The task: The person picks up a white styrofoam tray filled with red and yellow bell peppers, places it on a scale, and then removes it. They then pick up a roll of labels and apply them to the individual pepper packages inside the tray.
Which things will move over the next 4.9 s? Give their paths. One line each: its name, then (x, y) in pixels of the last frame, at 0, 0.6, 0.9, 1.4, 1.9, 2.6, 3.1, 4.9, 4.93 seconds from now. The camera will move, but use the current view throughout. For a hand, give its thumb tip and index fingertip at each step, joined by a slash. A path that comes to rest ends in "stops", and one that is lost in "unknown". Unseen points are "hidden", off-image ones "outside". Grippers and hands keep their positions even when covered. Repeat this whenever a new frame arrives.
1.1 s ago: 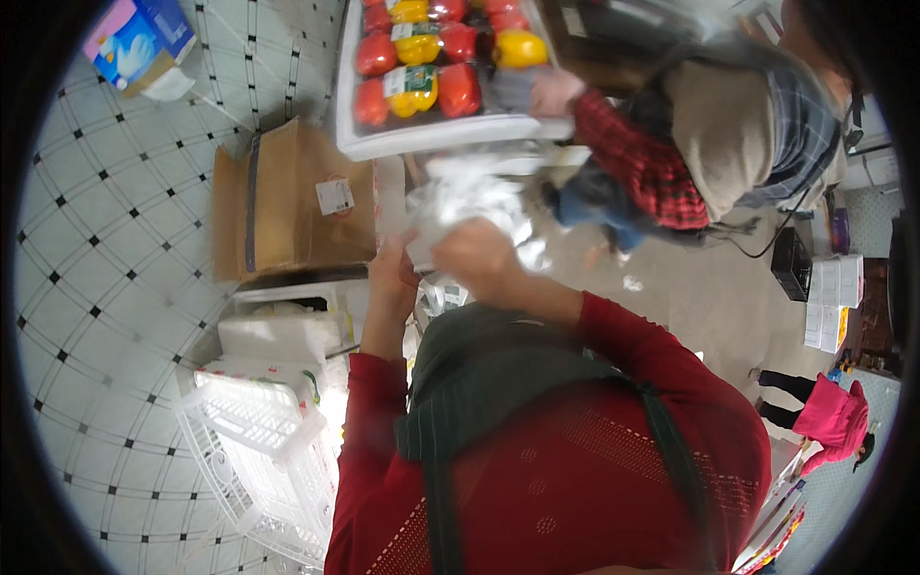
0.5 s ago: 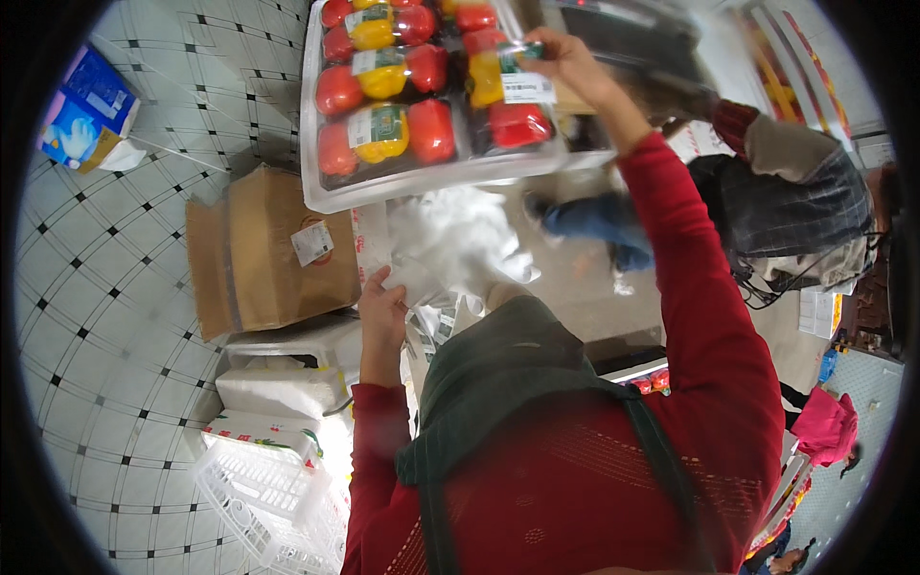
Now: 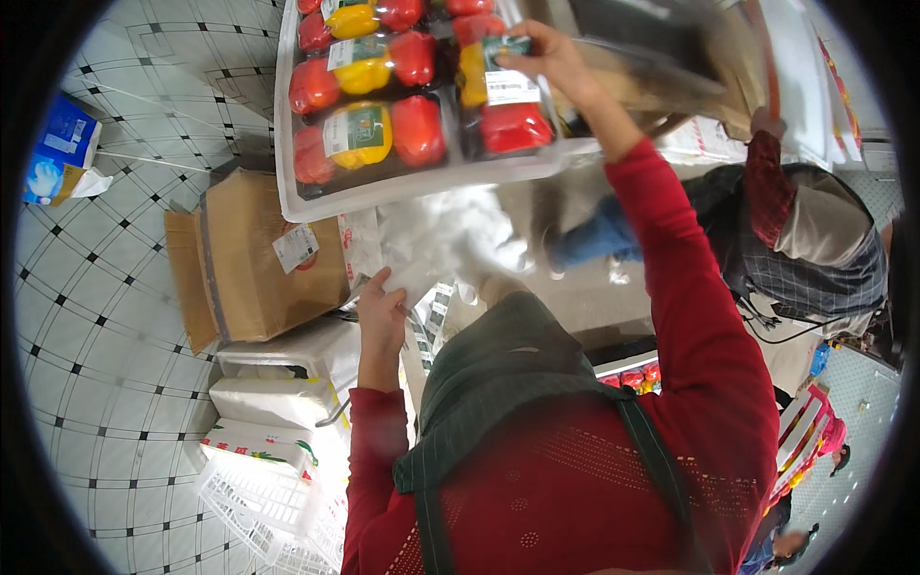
strip of label stickers: (411, 290) (414, 284) (409, 282) (406, 277) (403, 278) (396, 311) (402, 292) (383, 366) (386, 376)
left hand: (401, 292)/(389, 269) (404, 289)/(394, 268) (398, 289)/(388, 268) (395, 285)/(385, 265) (393, 287)/(382, 267) (381, 311)/(379, 296) (382, 288)/(380, 277) (377, 388)/(371, 365) (382, 394)/(373, 368)
right hand: (500, 62)/(498, 41) (484, 58)/(489, 38) (481, 63)/(488, 38) (480, 63)/(492, 32) (477, 34)/(497, 2) (486, 144)/(527, 68) (490, 168)/(527, 93) (399, 396)/(400, 370) (403, 399)/(406, 369)

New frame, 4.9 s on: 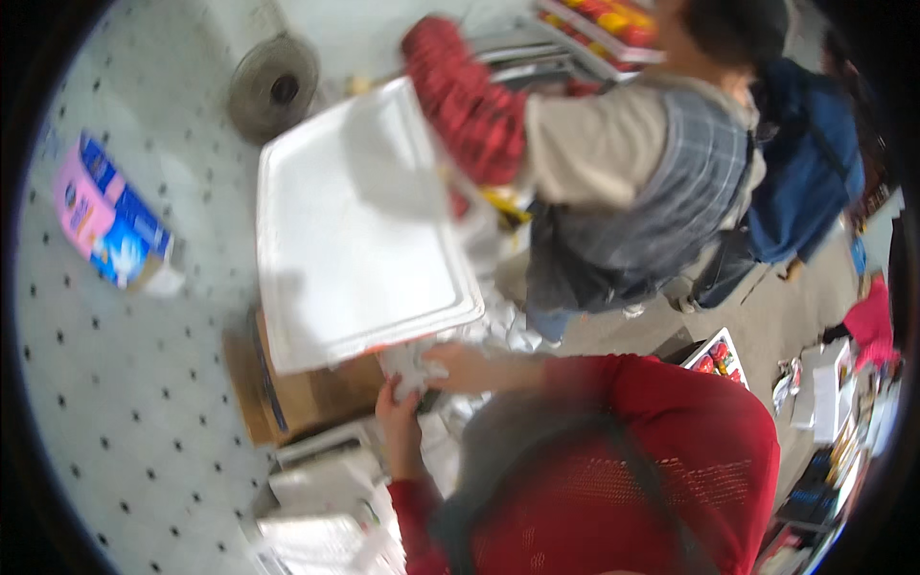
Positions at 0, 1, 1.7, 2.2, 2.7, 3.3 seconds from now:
strip of label stickers: (410, 372) (421, 416) (422, 406) (436, 414) (443, 414) (426, 391)
white foam tray with orange tape: (362, 230) (362, 230) (368, 185) (383, 185) (378, 189) (378, 252)
left hand: (411, 393)/(401, 375) (382, 404)/(394, 402) (395, 398)/(391, 389) (426, 415)/(414, 402) (435, 416)/(424, 401) (418, 386)/(406, 369)
right hand: (425, 384)/(423, 361) (460, 353)/(479, 344) (505, 182)/(498, 182) (507, 190)/(504, 186) (505, 183)/(504, 187) (438, 390)/(434, 383)

